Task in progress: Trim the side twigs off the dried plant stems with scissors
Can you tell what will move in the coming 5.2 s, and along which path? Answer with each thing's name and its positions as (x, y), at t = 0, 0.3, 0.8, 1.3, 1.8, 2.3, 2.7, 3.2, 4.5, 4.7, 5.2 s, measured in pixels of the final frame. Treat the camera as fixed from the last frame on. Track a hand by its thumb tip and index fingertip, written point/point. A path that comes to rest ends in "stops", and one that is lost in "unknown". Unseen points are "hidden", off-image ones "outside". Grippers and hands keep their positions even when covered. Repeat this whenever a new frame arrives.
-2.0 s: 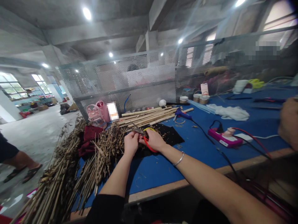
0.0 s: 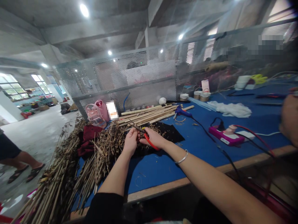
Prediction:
red and yellow handled scissors: (145, 134) (145, 135) (144, 134) (144, 134) (145, 133) (144, 134) (144, 134) (144, 134) (143, 136) (143, 135) (151, 127)
left hand: (138, 128)/(139, 134) (137, 128)/(138, 134) (138, 129)/(139, 135) (135, 130)/(136, 132) (136, 129)/(137, 130) (136, 130)/(138, 131) (136, 130)/(138, 131) (134, 129)/(136, 131) (133, 129)/(136, 132) (132, 130)/(135, 132) (144, 134)/(144, 136)
right hand: (140, 141)/(144, 135) (140, 140)/(145, 136) (140, 139)/(145, 136) (140, 140)/(145, 135) (140, 137)/(145, 136) (139, 142)/(144, 135) (139, 142)/(144, 135) (139, 139)/(145, 137) (138, 141)/(144, 138) (138, 141)/(145, 139) (145, 130)/(149, 131)

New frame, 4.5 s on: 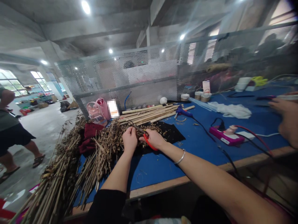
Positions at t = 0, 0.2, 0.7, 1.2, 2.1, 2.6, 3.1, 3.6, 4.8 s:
red and yellow handled scissors: (145, 134) (144, 134) (153, 126) (151, 126) (150, 128) (150, 129) (151, 127) (151, 126) (149, 124)
dried plant stem: (137, 132) (137, 132) (145, 134) (121, 141) hidden hidden hidden hidden hidden
dried plant stem: hidden hidden hidden hidden hidden hidden (133, 133) (145, 134) (147, 136)
left hand: (134, 128)/(137, 131) (134, 128)/(137, 131) (146, 133)/(146, 135) (122, 142)/(123, 139) (129, 133)/(131, 134) (131, 139)/(130, 140) (131, 131)/(131, 135) (148, 137)/(146, 140) (144, 130)/(142, 128)
right hand: (139, 139)/(146, 137) (140, 139)/(146, 137) (147, 129)/(151, 130) (146, 130)/(151, 131) (146, 133)/(150, 132) (145, 133)/(150, 133) (146, 130)/(150, 131) (145, 131)/(148, 131) (145, 134)/(148, 134)

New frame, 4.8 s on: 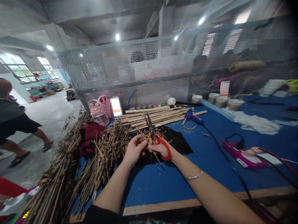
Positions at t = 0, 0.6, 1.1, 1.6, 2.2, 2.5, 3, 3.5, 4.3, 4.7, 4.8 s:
red and yellow handled scissors: (154, 134) (159, 131) (163, 129) (166, 127) (157, 131) (172, 123) (150, 143) (157, 136) (155, 138) stops
dried plant stem: (151, 148) (162, 149) (168, 147) (167, 146) (163, 150) (170, 140) (146, 146) (149, 150) (150, 153) stops
left hand: (148, 141)/(146, 136) (141, 137)/(139, 142) (135, 138)/(136, 140) (144, 144)/(146, 144) (143, 140)/(145, 144) (141, 138)/(136, 132) (143, 138)/(145, 139) (147, 141)/(147, 139) (150, 142)/(151, 141) (153, 144)/(154, 143) (153, 145)/(154, 143)
right hand: (148, 146)/(152, 145) (153, 145)/(156, 141) (160, 144)/(161, 140) (159, 137)/(162, 134) (155, 146)/(156, 142) (163, 133)/(167, 131) (146, 151)/(149, 149) (153, 141)/(158, 141) (149, 146)/(154, 141) stops

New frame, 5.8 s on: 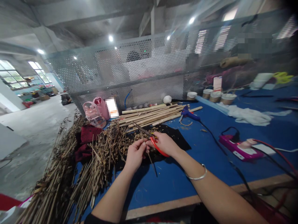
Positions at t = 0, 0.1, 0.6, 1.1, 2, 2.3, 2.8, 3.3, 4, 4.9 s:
right hand: (148, 143)/(154, 141) (148, 144)/(153, 140) (146, 146)/(152, 140) (146, 144)/(152, 144) (145, 149)/(150, 142) (145, 149)/(150, 142) (144, 148)/(149, 143) (145, 147)/(151, 143) (144, 148)/(151, 143) (145, 151)/(149, 144)

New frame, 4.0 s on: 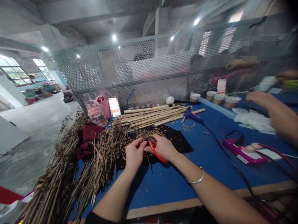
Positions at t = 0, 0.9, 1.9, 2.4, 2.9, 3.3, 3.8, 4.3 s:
left hand: (146, 142)/(146, 138) (146, 141)/(149, 143) (144, 140)/(145, 137) (145, 141)/(146, 138) (145, 140)/(148, 139) (145, 141)/(147, 139) (149, 145)/(152, 143) (147, 143)/(149, 142)

